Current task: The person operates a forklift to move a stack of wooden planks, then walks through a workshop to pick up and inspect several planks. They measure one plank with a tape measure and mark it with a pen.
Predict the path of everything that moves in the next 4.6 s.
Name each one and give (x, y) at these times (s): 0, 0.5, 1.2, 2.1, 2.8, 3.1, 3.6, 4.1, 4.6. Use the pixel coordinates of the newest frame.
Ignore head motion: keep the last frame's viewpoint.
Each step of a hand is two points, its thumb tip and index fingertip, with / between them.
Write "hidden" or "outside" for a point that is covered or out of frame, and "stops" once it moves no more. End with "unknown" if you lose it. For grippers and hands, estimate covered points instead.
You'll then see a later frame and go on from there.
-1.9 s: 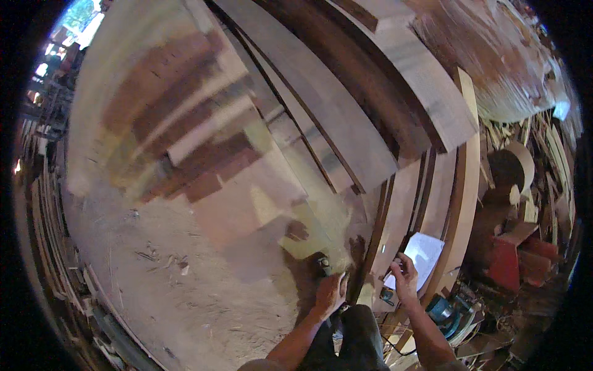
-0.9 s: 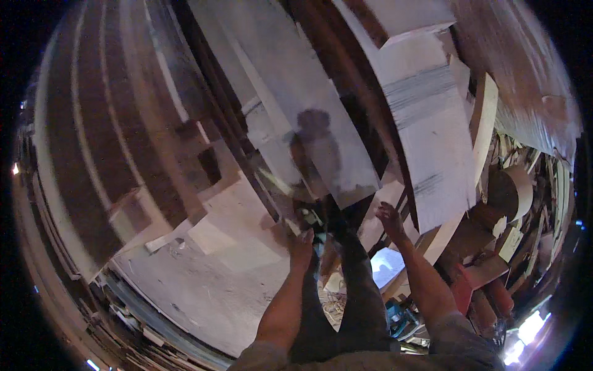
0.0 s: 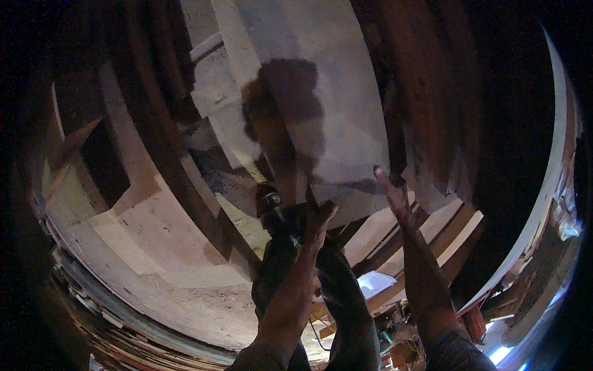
long wide wooden plank: (310, 83) (297, 62) outside hidden hidden hidden hidden hidden hidden
left hand: (335, 206)/(325, 193) (325, 206)/(324, 201) (296, 276)/(288, 262) outside/(298, 352) outside outside outside/(287, 361) outside/(273, 353) outside/(292, 358)
right hand: (376, 174)/(386, 167) (367, 177)/(367, 172) (355, 245)/(354, 231) outside/(379, 344) outside/(376, 357) outside/(378, 369) outside/(369, 344) (351, 369)/(352, 342) outside/(369, 348)

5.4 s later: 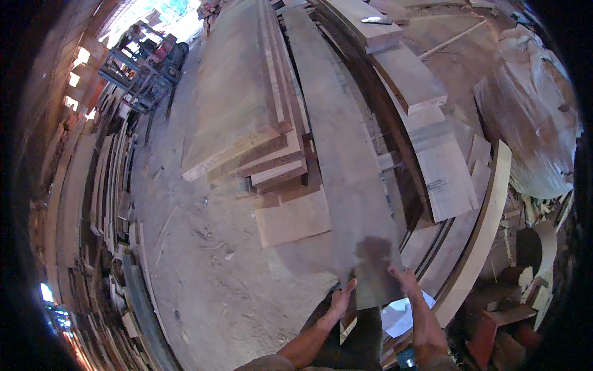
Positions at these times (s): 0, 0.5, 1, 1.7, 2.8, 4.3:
long wide wooden plank: (343, 144) (351, 160) (370, 249) (356, 236) (351, 237) (356, 331)
left hand: (354, 283)/(347, 288) (351, 337)/(343, 333) (352, 328)/(354, 321) (350, 321)/(349, 317) (342, 370)/(342, 361) outside
right hand: (390, 270)/(392, 269) (392, 322)/(394, 324) (392, 317)/(395, 317) (382, 306)/(389, 302) (382, 366)/(392, 360) outside

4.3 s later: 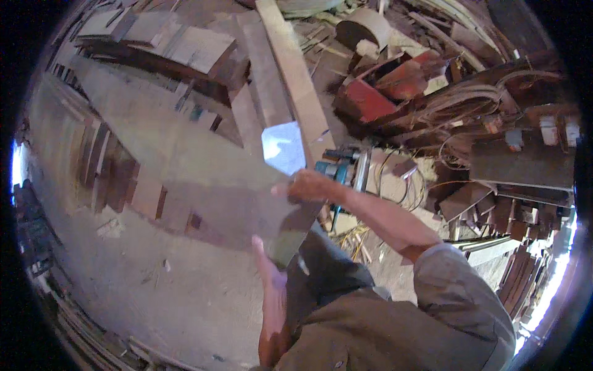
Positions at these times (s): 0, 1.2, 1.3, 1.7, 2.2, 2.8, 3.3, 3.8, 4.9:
long wide wooden plank: (181, 158) (168, 148) (167, 147) (168, 142) (191, 170) (287, 258) (294, 258) (308, 257) (338, 305)
left hand: (252, 230)/(273, 221) (253, 239)/(268, 232) (256, 238)/(271, 232) (254, 225)/(270, 223) (317, 252)/(320, 254) (369, 303)/(367, 293) (356, 299)/(355, 288) (362, 306)/(358, 297) (390, 340)/(387, 334)
right hand: (274, 189)/(296, 186) (276, 194)/(290, 191) (277, 195)/(288, 195) (283, 178)/(289, 171) (341, 221)/(339, 211) (394, 280)/(388, 269) (382, 275)/(378, 265) (385, 284)/(381, 276) (408, 326)/(409, 315)

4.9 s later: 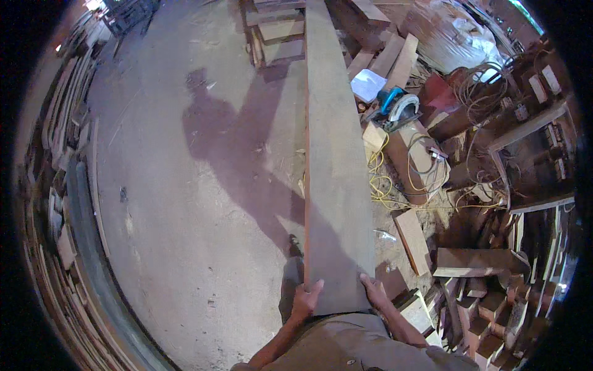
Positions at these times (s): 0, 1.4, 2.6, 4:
long wide wooden plank: (332, 134) (308, 156) (275, 225) (270, 239)
left hand: (321, 288)/(316, 291) (289, 292)/(286, 289) (252, 309)/(250, 302) (243, 344)/(235, 337)
right hand: (362, 281)/(366, 281) (329, 283)/(331, 286) (288, 306)/(290, 302) (274, 340)/(277, 340)

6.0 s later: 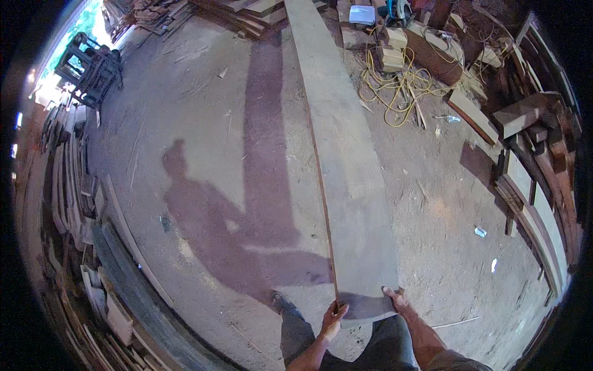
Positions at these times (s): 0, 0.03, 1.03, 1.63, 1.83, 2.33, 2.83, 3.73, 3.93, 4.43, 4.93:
long wide wooden plank: (341, 134) (337, 135) (331, 158) (331, 144) (327, 142) (304, 87) stops
left hand: (347, 305)/(343, 299) (344, 306)/(342, 300) (326, 279)/(325, 277) (332, 265)/(324, 263) (324, 271)/(322, 270) (277, 302)/(280, 313) (329, 276)/(332, 289) (301, 101)/(307, 108) (301, 105)/(306, 113) (256, 26)/(263, 33) (287, 31)/(282, 39)
right hand: (384, 289)/(387, 283) (382, 288)/(386, 282) (355, 271)/(358, 267) (342, 261)/(365, 249) (344, 264)/(365, 250) (407, 244)/(420, 236) (462, 197)/(466, 196) (384, 46)/(386, 54) (361, 24)/(364, 31) outside (327, 28)/(328, 38)

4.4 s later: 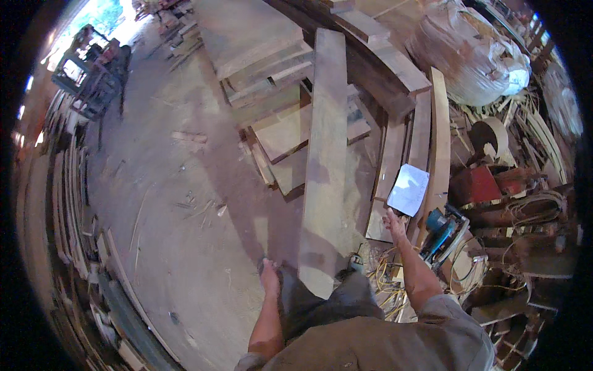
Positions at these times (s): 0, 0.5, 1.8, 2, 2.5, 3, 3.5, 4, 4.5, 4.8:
long wide wooden plank: (322, 227) (322, 227) (333, 206) (328, 198) (325, 203) (310, 204) (310, 204) (310, 204) (310, 204) hidden
left hand: (265, 261)/(274, 261) (307, 225)/(299, 222) (299, 254)/(296, 253) (307, 223)/(306, 223) (304, 258)/(303, 261) (292, 277)/(287, 270) (250, 272)/(244, 265) (217, 288)/(225, 294) (170, 212)/(177, 218) (161, 184)/(165, 190)
right hand: (390, 209)/(385, 213) (361, 210)/(358, 216) (353, 239)/(345, 239) (351, 202)/(348, 204) (350, 247)/(342, 248) (350, 271)/(345, 272) (355, 220)/(358, 222) (212, 189)/(218, 184) (208, 140)/(213, 142) (170, 106)/(174, 108)

